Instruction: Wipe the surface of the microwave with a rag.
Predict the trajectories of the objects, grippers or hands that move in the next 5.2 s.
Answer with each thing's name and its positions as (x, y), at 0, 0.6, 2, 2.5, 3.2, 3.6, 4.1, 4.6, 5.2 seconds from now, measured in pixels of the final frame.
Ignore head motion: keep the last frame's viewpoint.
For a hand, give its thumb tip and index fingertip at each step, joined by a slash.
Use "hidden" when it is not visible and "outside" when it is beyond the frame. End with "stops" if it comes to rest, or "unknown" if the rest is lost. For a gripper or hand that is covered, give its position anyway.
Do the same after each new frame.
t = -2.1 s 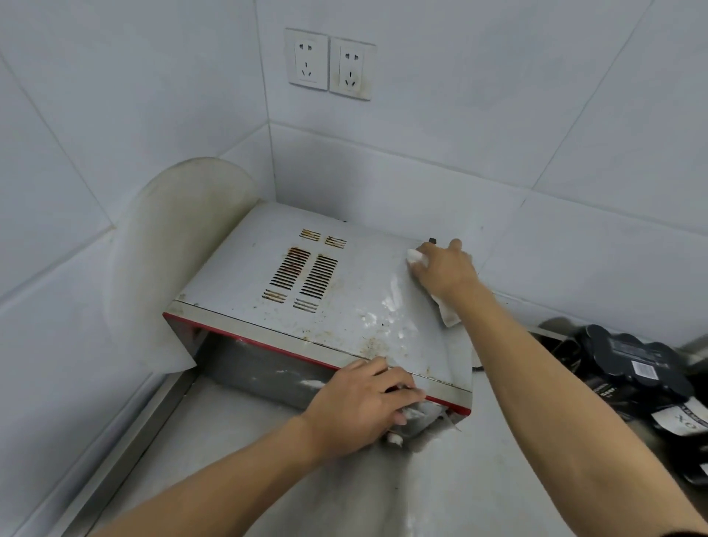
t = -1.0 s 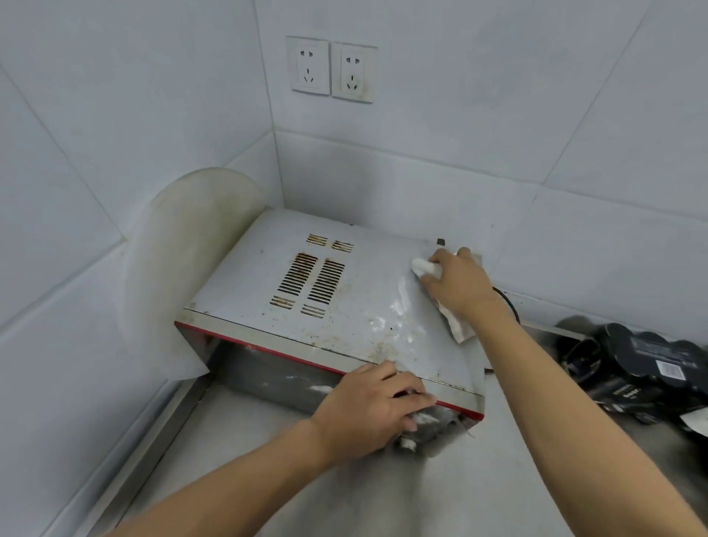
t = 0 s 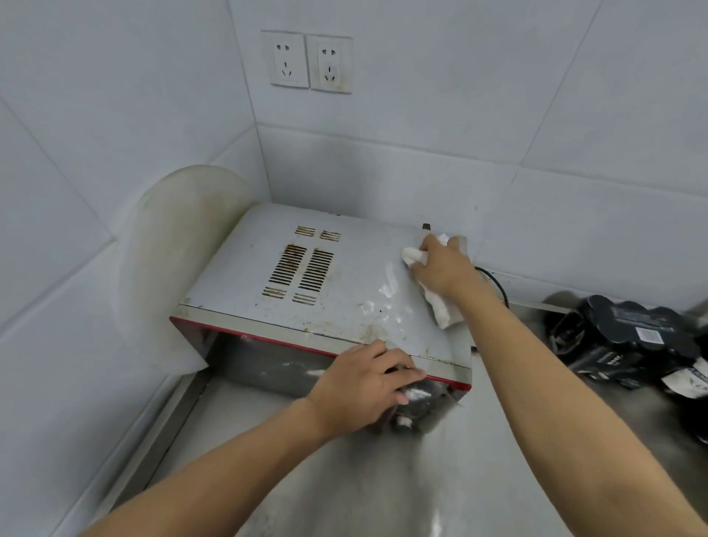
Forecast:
white rag: (433, 295) (431, 331) (438, 370) (441, 377) (424, 351) (440, 353) (431, 346) (423, 326) (423, 332)
right hand: (414, 260)/(424, 252) (412, 290)/(423, 278) (413, 336)/(411, 320) (410, 346)/(409, 327) (406, 327)/(403, 309) (422, 325)/(420, 311) (417, 326)/(418, 309) (410, 303)/(413, 291) (403, 295)/(407, 281)

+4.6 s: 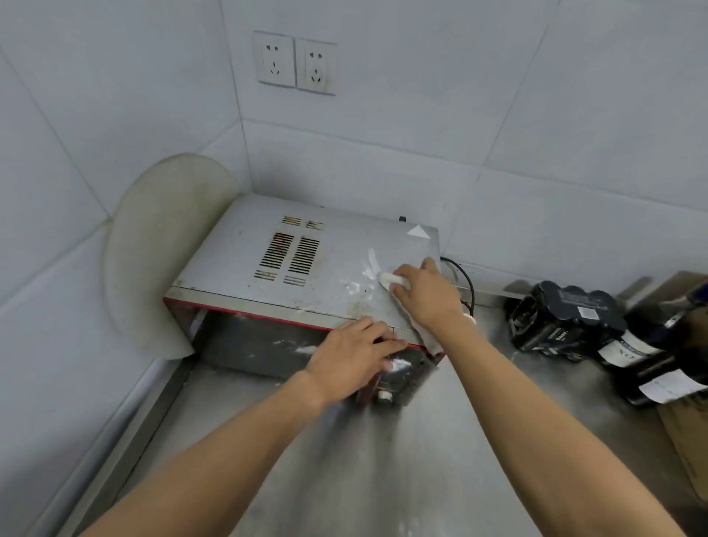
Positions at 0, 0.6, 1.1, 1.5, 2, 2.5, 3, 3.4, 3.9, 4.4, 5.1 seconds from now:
white rag: (404, 303) (404, 308) (390, 303) (393, 285) (391, 278) (384, 282) (384, 292) (387, 301) (391, 309) (402, 289) (396, 290)
right hand: (393, 282)/(394, 272) (386, 276)/(388, 264) (374, 275)/(370, 264) (377, 254)/(380, 245) (379, 246)/(384, 240) (373, 249)/(373, 243) (374, 262)/(375, 252) (376, 270)/(378, 262) (377, 278)/(377, 266) (394, 255)/(397, 249) (386, 263)/(384, 251)

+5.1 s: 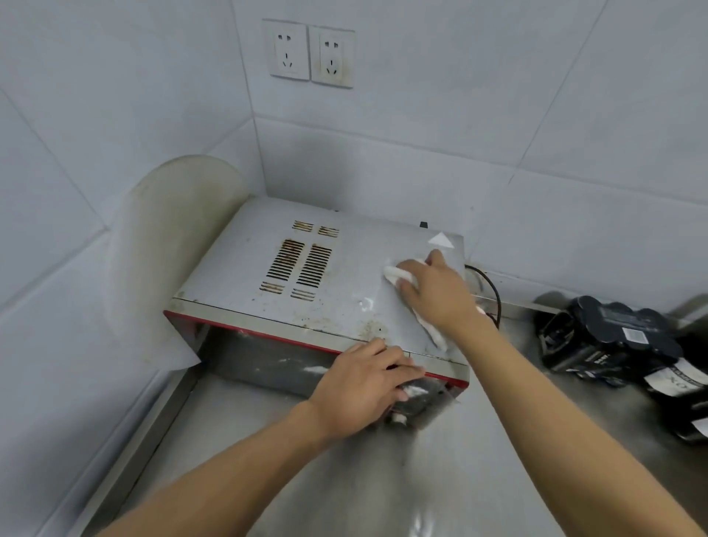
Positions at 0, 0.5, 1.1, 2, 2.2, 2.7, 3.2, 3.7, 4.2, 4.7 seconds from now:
white rag: (414, 307) (402, 303) (402, 328) (385, 332) (379, 310) (388, 333) (371, 307) (399, 340) (400, 341) (402, 333)
right hand: (403, 277)/(402, 263) (387, 278)/(380, 264) (385, 296)/(377, 281) (371, 320)/(361, 307) (366, 299)/(358, 284) (377, 318)/(365, 301) (358, 293)/(348, 280) (378, 330)/(366, 316) (384, 331)/(371, 316) (388, 318)/(379, 300)

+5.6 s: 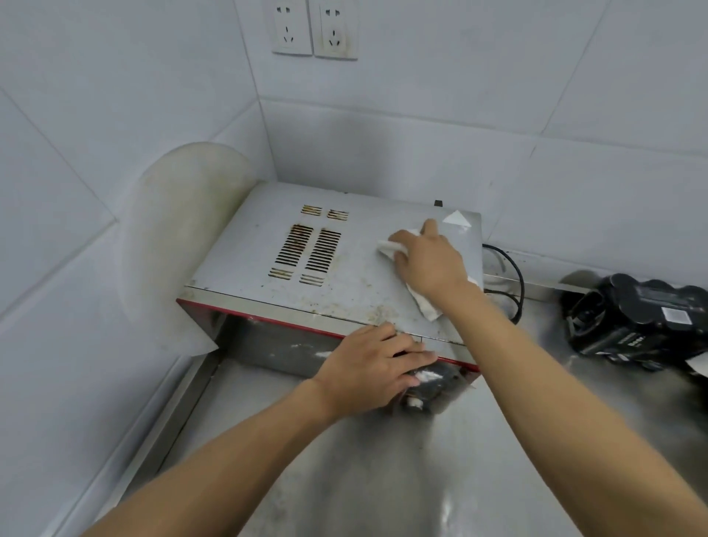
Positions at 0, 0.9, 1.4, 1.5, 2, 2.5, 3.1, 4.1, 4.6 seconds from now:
white rag: (412, 283) (397, 230) (398, 262) (400, 272) (389, 287) (414, 292) (436, 284) (401, 257) (376, 268)
right hand: (399, 249)/(394, 239) (396, 199)/(394, 195) (387, 227)/(387, 220) (383, 244)/(378, 233) (379, 279)/(368, 264) (402, 264)/(401, 251) (431, 253)/(431, 241) (395, 230)/(396, 220) (365, 235)/(361, 225)

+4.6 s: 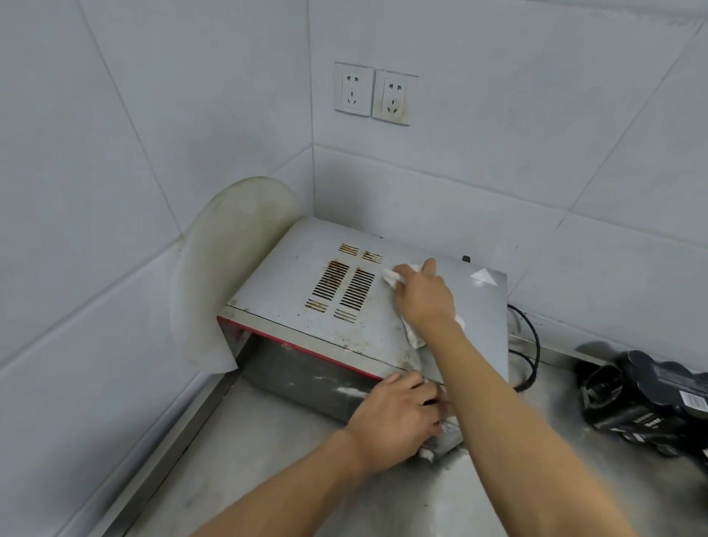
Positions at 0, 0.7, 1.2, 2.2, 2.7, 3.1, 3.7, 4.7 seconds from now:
white rag: (405, 312) (400, 344) (417, 364) (394, 351) (393, 348) (386, 347) (391, 341) (358, 354)
left hand: (443, 430)/(451, 414) (443, 438)/(462, 412) (392, 433)/(396, 392) (324, 376)/(330, 356) (290, 300)/(298, 298) stops
right hand: (399, 280)/(395, 270) (392, 333)/(374, 320) (407, 347)/(398, 328) (387, 334)/(384, 321) (383, 331)/(382, 317) (380, 334)/(374, 318) (384, 313)/(384, 300) (350, 352)/(339, 343)

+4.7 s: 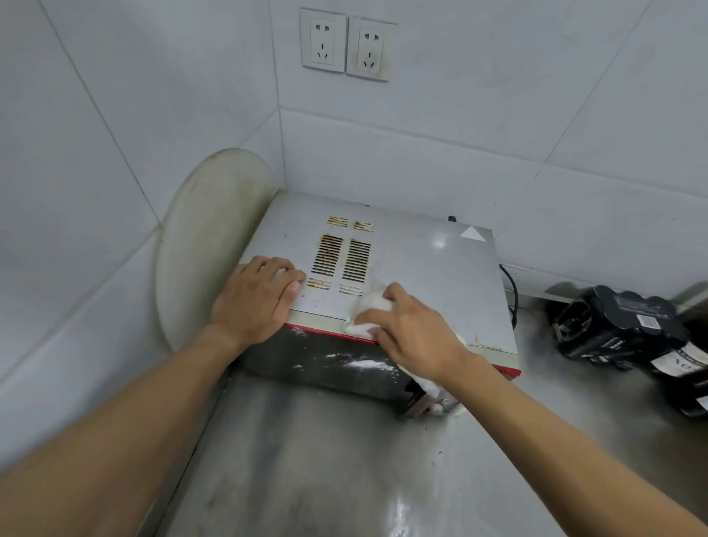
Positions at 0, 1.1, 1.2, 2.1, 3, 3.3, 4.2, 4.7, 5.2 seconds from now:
white rag: (376, 327) (392, 329) (394, 320) (397, 324) (401, 305) (400, 314) (395, 311) (400, 298) (400, 302)
right hand: (369, 326)/(354, 318) (381, 308)/(375, 298) (382, 284)/(377, 275) (391, 303)/(382, 283) (386, 285)/(377, 277) (393, 303)/(375, 289) (381, 286)/(367, 272) (385, 270)/(372, 259) (376, 268)/(370, 260)

